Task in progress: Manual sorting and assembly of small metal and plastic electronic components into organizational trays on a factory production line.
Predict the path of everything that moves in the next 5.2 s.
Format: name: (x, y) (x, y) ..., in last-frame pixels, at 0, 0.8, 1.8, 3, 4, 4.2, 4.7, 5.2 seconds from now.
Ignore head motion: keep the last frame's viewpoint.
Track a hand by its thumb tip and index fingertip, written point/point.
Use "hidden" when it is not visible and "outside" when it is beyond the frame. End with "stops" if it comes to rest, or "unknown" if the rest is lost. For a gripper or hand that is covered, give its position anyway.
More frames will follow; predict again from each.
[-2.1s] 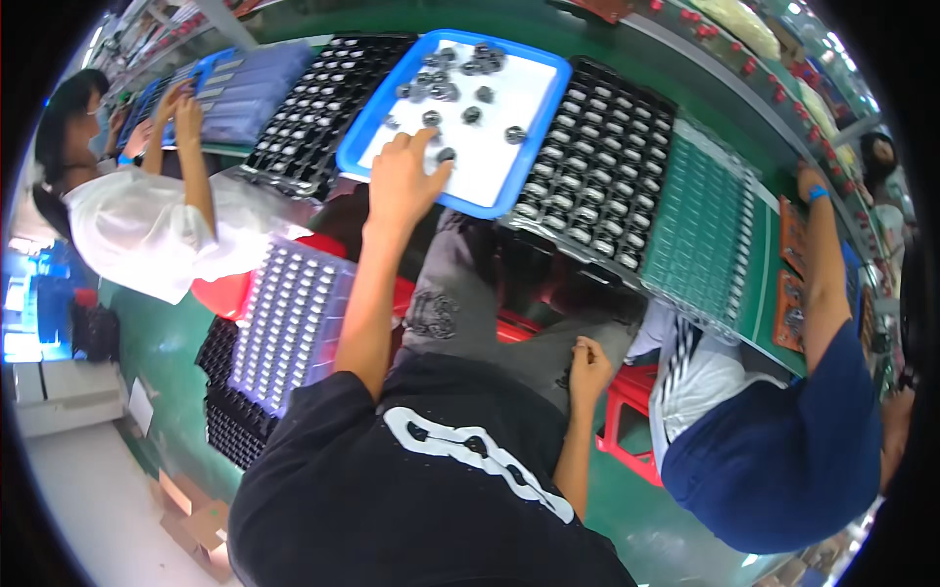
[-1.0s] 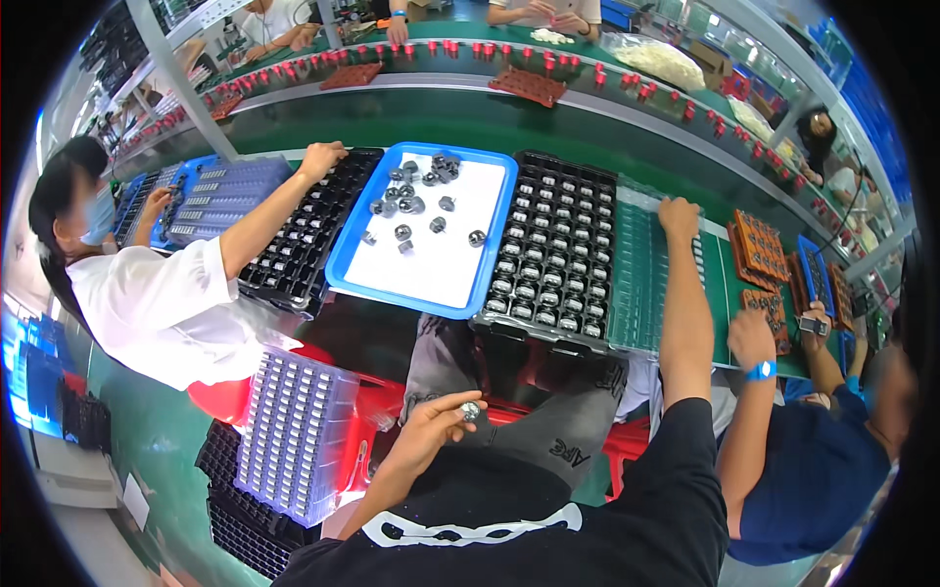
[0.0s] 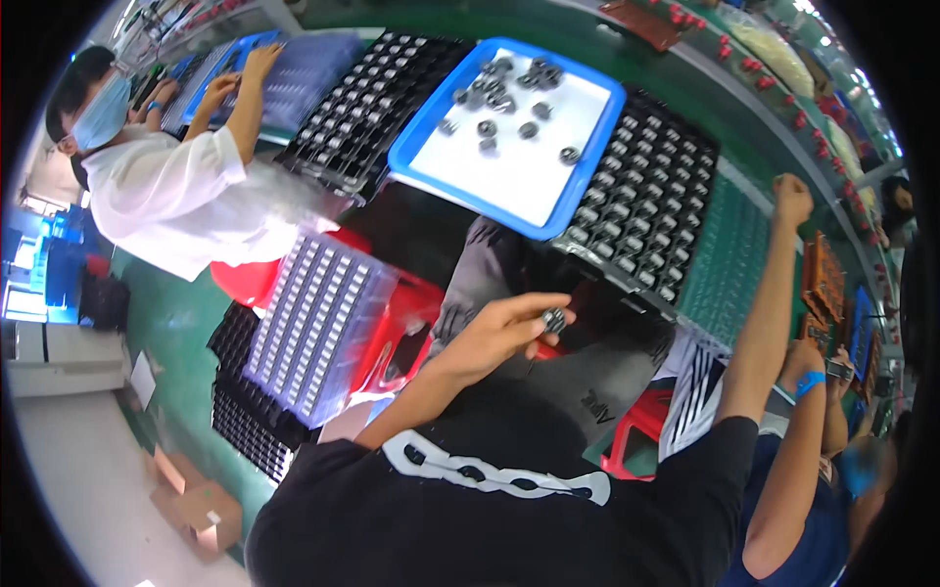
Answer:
round dark plastic socket: (554, 318) (569, 324) (575, 350) (647, 105) hidden hidden hidden hidden
small silver cylindrical component: hidden (608, 344) (597, 366) hidden hidden hidden hidden hidden
left hand: (543, 327)/(563, 303) (573, 280)/(573, 344) (585, 304)/(571, 358) (479, 285)/(498, 290) (501, 255)/(509, 257) (539, 187)/(538, 179) (564, 174)/(571, 142) (570, 170)/(557, 151)
right hand: (782, 171)/(785, 178) (604, 363)/(662, 307) (576, 369)/(632, 323) (647, 102)/(649, 97) (650, 110)/(651, 100) (708, 150)/(709, 144) (766, 356)/(775, 355) (752, 357)/(764, 358)

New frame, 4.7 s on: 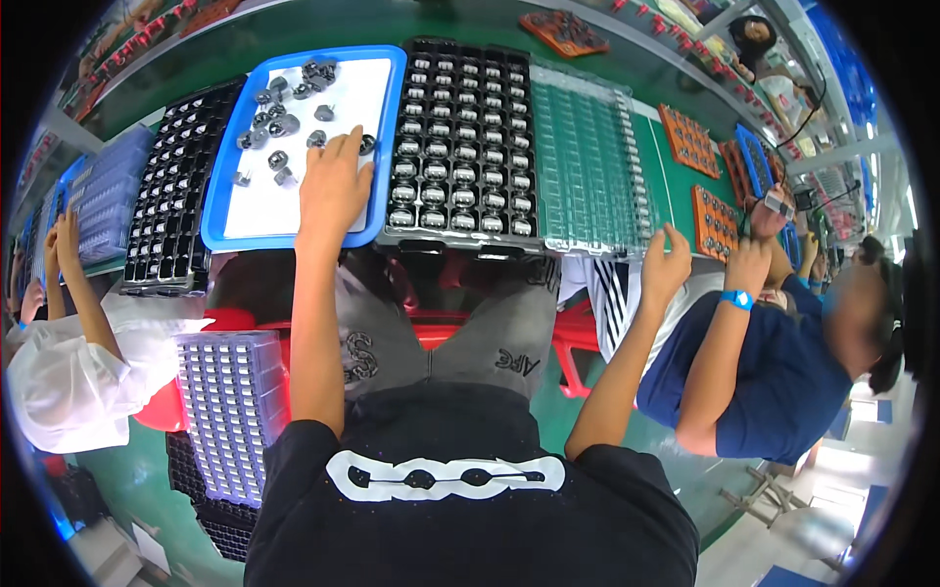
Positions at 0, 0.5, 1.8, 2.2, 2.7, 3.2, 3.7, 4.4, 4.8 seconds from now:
round dark plastic socket: (366, 144) (357, 153) (454, 281) (461, 313) (465, 321) (471, 316) (567, 200) (531, 236) (503, 295)
small silver cylindrical component: hidden (656, 246) (487, 299) (479, 313) (484, 326) (484, 325) (585, 200) hidden hidden
left hand: (366, 167)/(359, 132) (365, 161)/(346, 150) (458, 308)/(454, 271) (456, 327)/(474, 298) (459, 334)/(479, 308) (462, 345)/(479, 303) (568, 210)/(562, 191) (391, 320)/(389, 308) (438, 307)/(474, 283)
right hand: (661, 231)/(670, 225) (647, 238)/(660, 234) (483, 320)/(485, 276) (471, 342)/(492, 277) (466, 355)/(486, 297) (461, 347)/(485, 297) (564, 214)/(579, 163) (452, 393)/(433, 369) (509, 303)/(491, 255)

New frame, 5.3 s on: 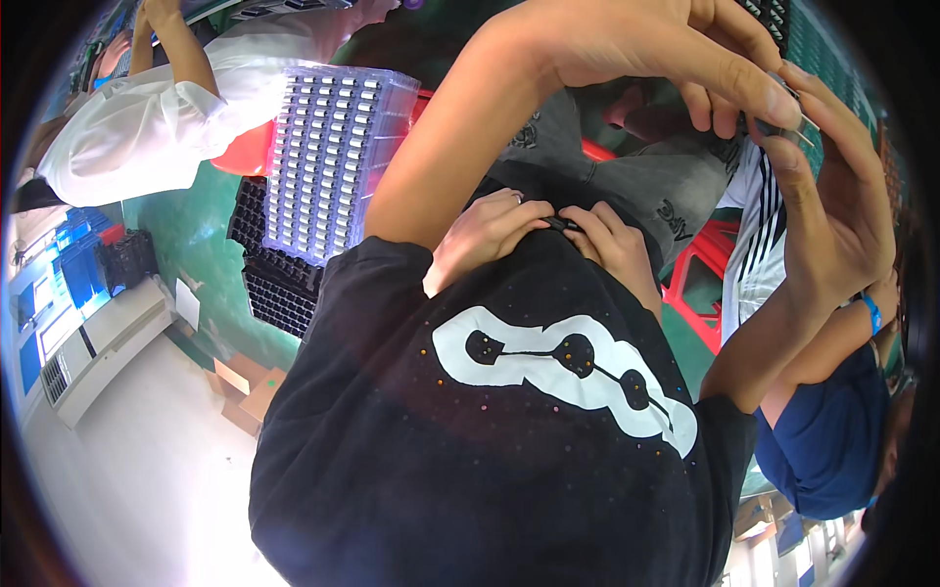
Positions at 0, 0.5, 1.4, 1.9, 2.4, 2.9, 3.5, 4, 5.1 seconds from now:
round dark plastic socket: (777, 120) (751, 121) (702, 101) (668, 90) hidden hidden hidden hidden hidden
left hand: (797, 118)/(779, 120) (768, 115)/(752, 119) (709, 86)/(705, 105) (659, 116)/(660, 74) (549, 71)/(551, 67) (530, 137)/(534, 138) (529, 124)/(533, 127) (526, 118)/(531, 122) outside
right hand: (788, 143)/(807, 95) (759, 135)/(770, 79) (704, 123)/(723, 74) (679, 122)/(681, 80) unknown

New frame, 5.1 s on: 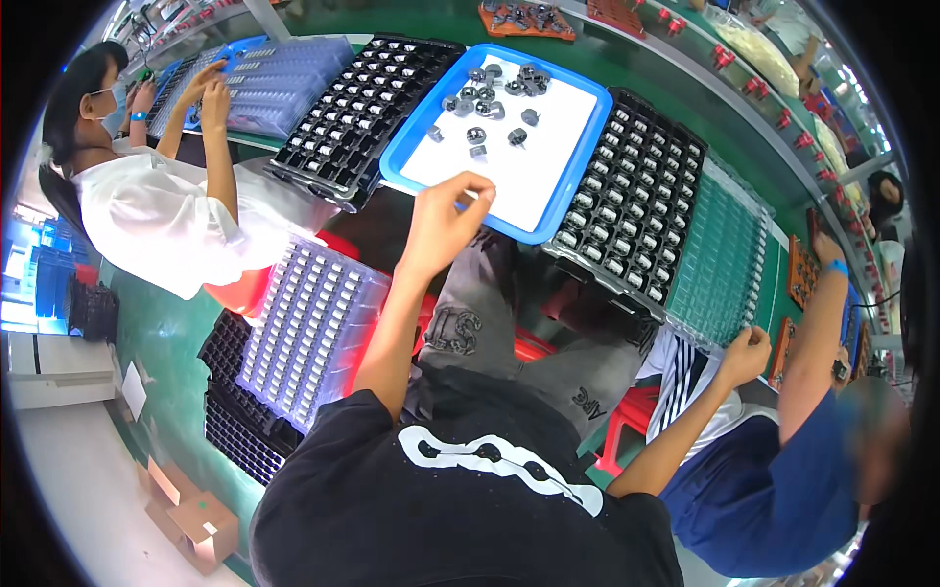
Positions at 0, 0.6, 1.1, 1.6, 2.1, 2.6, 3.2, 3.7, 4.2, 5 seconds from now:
round dark plastic socket: (479, 151) (480, 157) (596, 249) (619, 269) (605, 291) (602, 304) (601, 308) (602, 316) (594, 301) (696, 142)
small silver cylindrical component: hidden hidden (648, 276) (633, 283) (632, 312) (625, 312) (624, 316) (616, 320) hidden hidden
left hand: (490, 196)/(489, 189) (489, 164)/(477, 148) (590, 236)/(605, 236) (611, 266)/(624, 251) (603, 306)/(610, 267) (604, 332)/(612, 287) (603, 337)/(611, 290) (599, 343)/(608, 294) (586, 312)/(593, 283) (528, 278)/(516, 232)
right hand: (750, 330)/(756, 330) (753, 330)/(759, 325) (665, 278)/(678, 261) (629, 295)/(652, 271) (646, 316)/(664, 293) (642, 318)/(656, 297) (640, 319)/(654, 305) (620, 325)/(641, 316) (600, 319)/(612, 297) (700, 143)/(705, 138)

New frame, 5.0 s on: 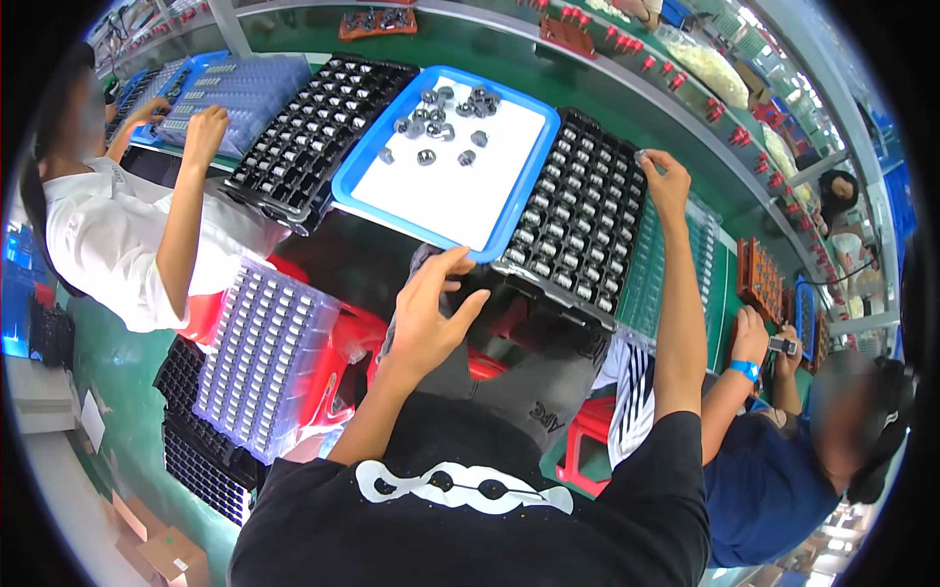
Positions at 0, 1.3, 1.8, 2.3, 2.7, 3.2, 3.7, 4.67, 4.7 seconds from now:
round dark plastic socket: (466, 157) (466, 157) (466, 157) (466, 157) (472, 156) (501, 213) (515, 325) (532, 332) (534, 332)
small silver cylindrical component: hidden hidden hidden hidden (671, 308) (611, 317) (543, 340) (538, 347) (539, 347)
left hand: (480, 294)/(467, 249) (463, 285)/(466, 278) (458, 266)/(462, 262) (469, 191)/(467, 185) (473, 169)/(474, 146) (498, 210)/(509, 205) (505, 300)/(530, 329) (529, 335)/(538, 336) (532, 333)/(540, 333)
right hand: (646, 158)/(650, 152) (668, 227)/(677, 215) (688, 324)/(700, 331) (704, 320)/(710, 322) (676, 313)/(678, 302) (609, 329)/(613, 300) (530, 361)/(551, 324) (524, 361)/(542, 332) (525, 359)/(541, 330)

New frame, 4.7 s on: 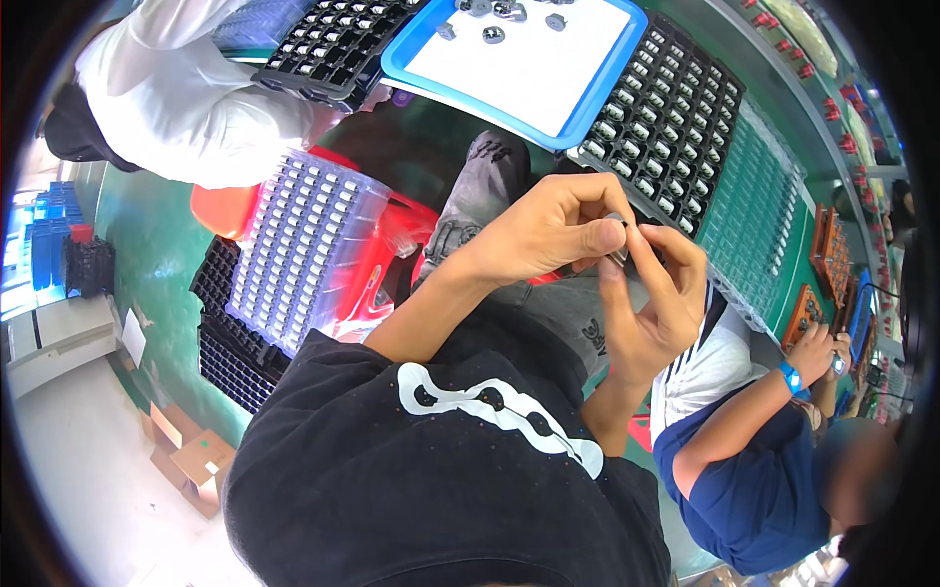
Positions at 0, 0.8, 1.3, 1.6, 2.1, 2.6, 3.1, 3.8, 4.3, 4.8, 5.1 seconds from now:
round dark plastic socket: (615, 235) (713, 72) hidden hidden hidden hidden hidden hidden hidden hidden hidden
round dark plastic socket: (555, 22) (555, 22) (555, 22) (555, 22) (555, 22) (555, 22) (571, 65) (601, 182) (620, 249) (623, 238) (621, 221)
small silver cylindrical component: hidden hidden hidden hidden hidden hidden (784, 257) (662, 243) (632, 257) (629, 245) hidden
left hand: (619, 234)/(621, 238) (532, 160)/(551, 172) (509, 138)/(529, 152) (514, 143)/(532, 159) (514, 131)/(531, 143) (542, 103)/(551, 114) (568, 36)/(558, 15) (596, 161)/(627, 172) (616, 225)/(632, 235) (616, 222)/(632, 217) (616, 230)/(621, 200)
right hand: (598, 267)/(624, 234) (714, 73)/(714, 65) (701, 59)/(699, 55) (700, 63)/(697, 55) (771, 245)/(782, 253) (775, 262)/(781, 269) (789, 257)/(788, 254) (654, 262)/(698, 209) (612, 275)/(673, 234) (612, 257)/(641, 233) (624, 241)/(639, 224)

